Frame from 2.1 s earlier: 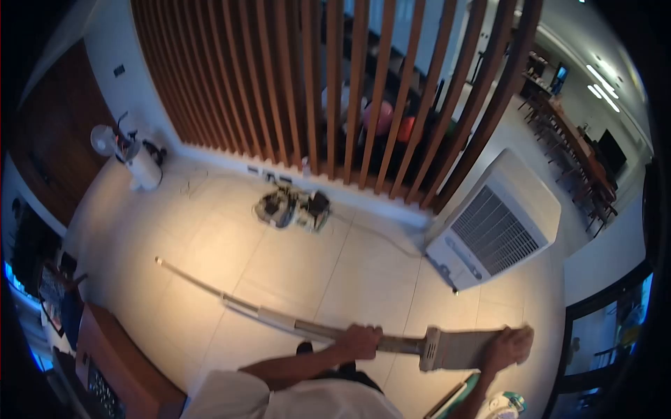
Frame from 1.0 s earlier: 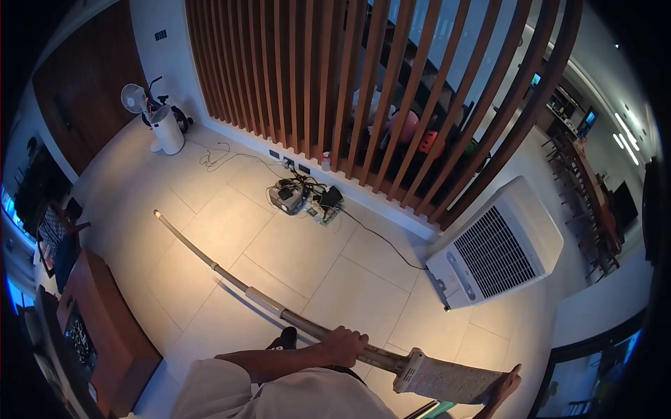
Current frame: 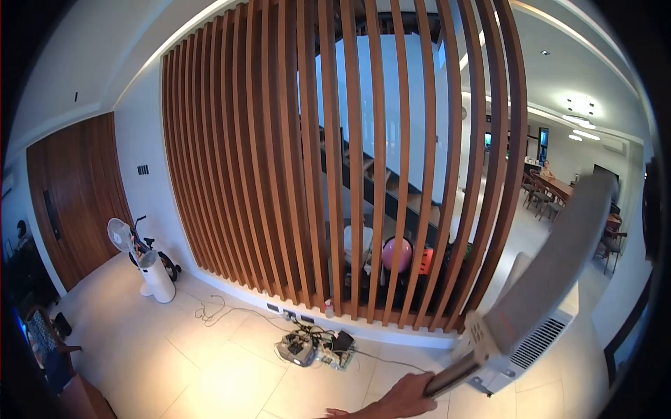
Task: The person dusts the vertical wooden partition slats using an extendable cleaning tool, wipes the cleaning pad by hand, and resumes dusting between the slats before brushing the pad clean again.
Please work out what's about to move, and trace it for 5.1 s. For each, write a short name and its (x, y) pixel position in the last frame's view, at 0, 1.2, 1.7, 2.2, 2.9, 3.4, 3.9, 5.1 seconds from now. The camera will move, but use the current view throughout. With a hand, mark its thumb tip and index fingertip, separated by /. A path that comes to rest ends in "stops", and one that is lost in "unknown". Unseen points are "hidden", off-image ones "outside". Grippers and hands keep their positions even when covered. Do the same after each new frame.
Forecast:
extendable flat-pad duster mop: (456, 374) (309, 112) (319, 80) (319, 84) (316, 67) (314, 63) (315, 61) (316, 71)
left hand: (429, 401)/(431, 385) (290, 268)/(288, 272) (299, 191)/(298, 201) (303, 158)/(302, 171) (308, 91)/(305, 103) (304, 86)/(302, 99) (308, 82)/(307, 91) (309, 96)/(308, 107)
right hand: outside/(347, 412) (303, 115)/(302, 119) (319, 77)/(317, 75) (320, 58)/(318, 60) (318, 49)/(315, 47) (317, 45)/(317, 43) (317, 43)/(317, 40) (319, 53)/(318, 50)

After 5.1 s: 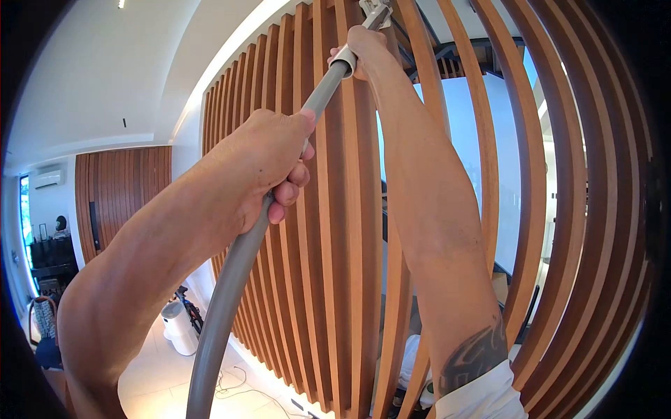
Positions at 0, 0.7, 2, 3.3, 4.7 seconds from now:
extendable flat-pad duster mop: (344, 61) (320, 90) (271, 225) (327, 199) (307, 352)
left hand: (304, 117)/(301, 156) (258, 173)/(256, 224) (206, 346)/(211, 379) (299, 231)/(301, 270) (288, 384)/(285, 401)
right hand: (356, 38)/(359, 39) (340, 57)/(348, 60) (316, 150)/(327, 148) (364, 104)/(373, 107) (368, 239)/(380, 234)

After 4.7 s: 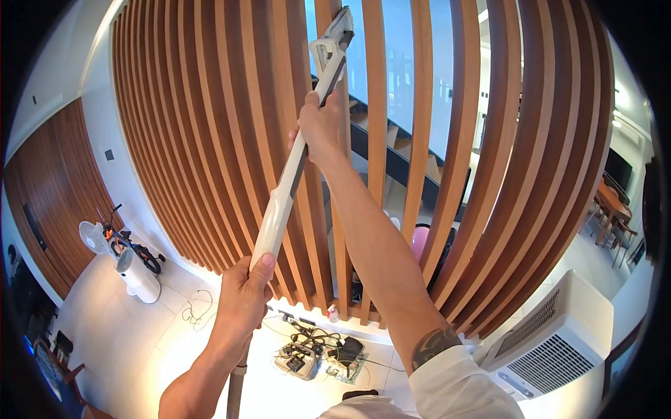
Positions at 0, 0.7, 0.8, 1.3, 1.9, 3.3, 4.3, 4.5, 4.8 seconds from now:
extendable flat-pad duster mop: (277, 215) (278, 267) (277, 272) (278, 299) (284, 318) (308, 272) (316, 297) (316, 299) (315, 306)
left hand: (271, 251)/(272, 277) (269, 306)/(268, 327) (268, 312)/(268, 332) (270, 331)/(269, 348) (277, 352)/(277, 364) (305, 289)/(304, 309) (307, 316)/(306, 337) (307, 320)/(305, 340) (306, 325)/(304, 344)
right hand: (313, 96)/(322, 92) (314, 160)/(329, 153) (313, 169)/(328, 161) (313, 199)/(330, 190) (312, 233)/(331, 224) (331, 206)/(343, 200) (333, 246)/(343, 243) (333, 252)/(343, 248) (332, 259)/(341, 256)

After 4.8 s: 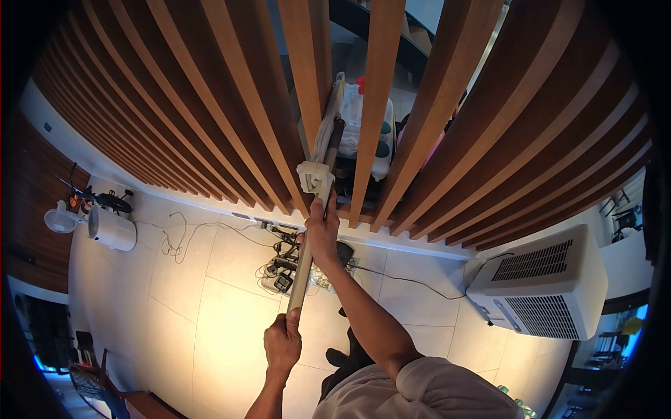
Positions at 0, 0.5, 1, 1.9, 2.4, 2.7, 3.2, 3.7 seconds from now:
extendable flat-pad duster mop: (300, 283) (304, 286) (305, 287) (311, 289) (313, 290) (318, 287) (318, 289) (307, 355)
left hand: (293, 311)/(294, 331) (297, 314)/(298, 332) (299, 312)/(297, 330) (307, 307)/(305, 320) (310, 303)/(307, 316) (316, 297)/(314, 310) (316, 299)/(313, 314) (309, 376)/(303, 386)
right hand: (316, 201)/(328, 187) (319, 212)/(331, 200) (319, 223)/(329, 213) (321, 241)/(329, 235) (323, 248)/(329, 244) (327, 247)/(332, 243) (326, 249)/(330, 246) (304, 319)/(306, 323)

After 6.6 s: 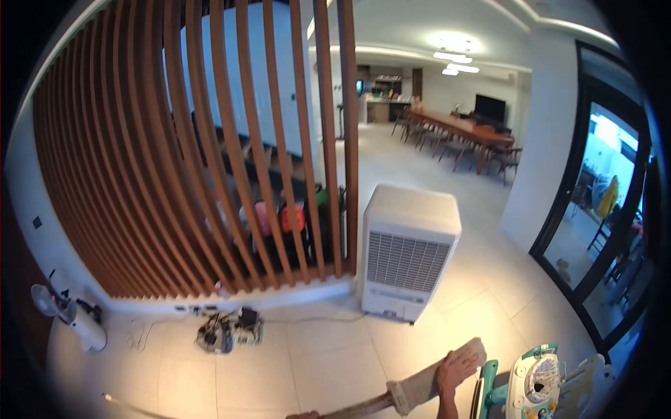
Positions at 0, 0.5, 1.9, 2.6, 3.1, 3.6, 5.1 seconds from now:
extendable flat-pad duster mop: (351, 411) outside outside outside outside outside (410, 406)
right hand: (451, 356)/(473, 350) (490, 347)/(491, 354) (439, 418)/outside unknown

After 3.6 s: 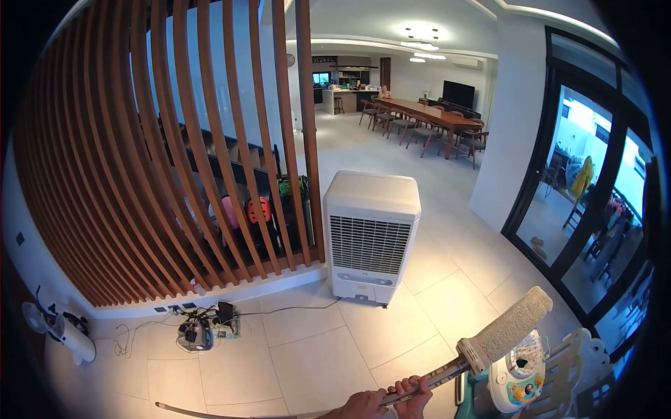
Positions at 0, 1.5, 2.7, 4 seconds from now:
extendable flat-pad duster mop: (390, 399) (374, 383) (421, 359) (317, 353)
left hand: (387, 409)/(382, 399) (210, 368)/(207, 370) (363, 392)/(355, 385) (257, 372)/(250, 365)
right hand: (430, 375)/(416, 384) (431, 352)/(418, 360) (401, 361)/(388, 371) (397, 333)/(382, 341)

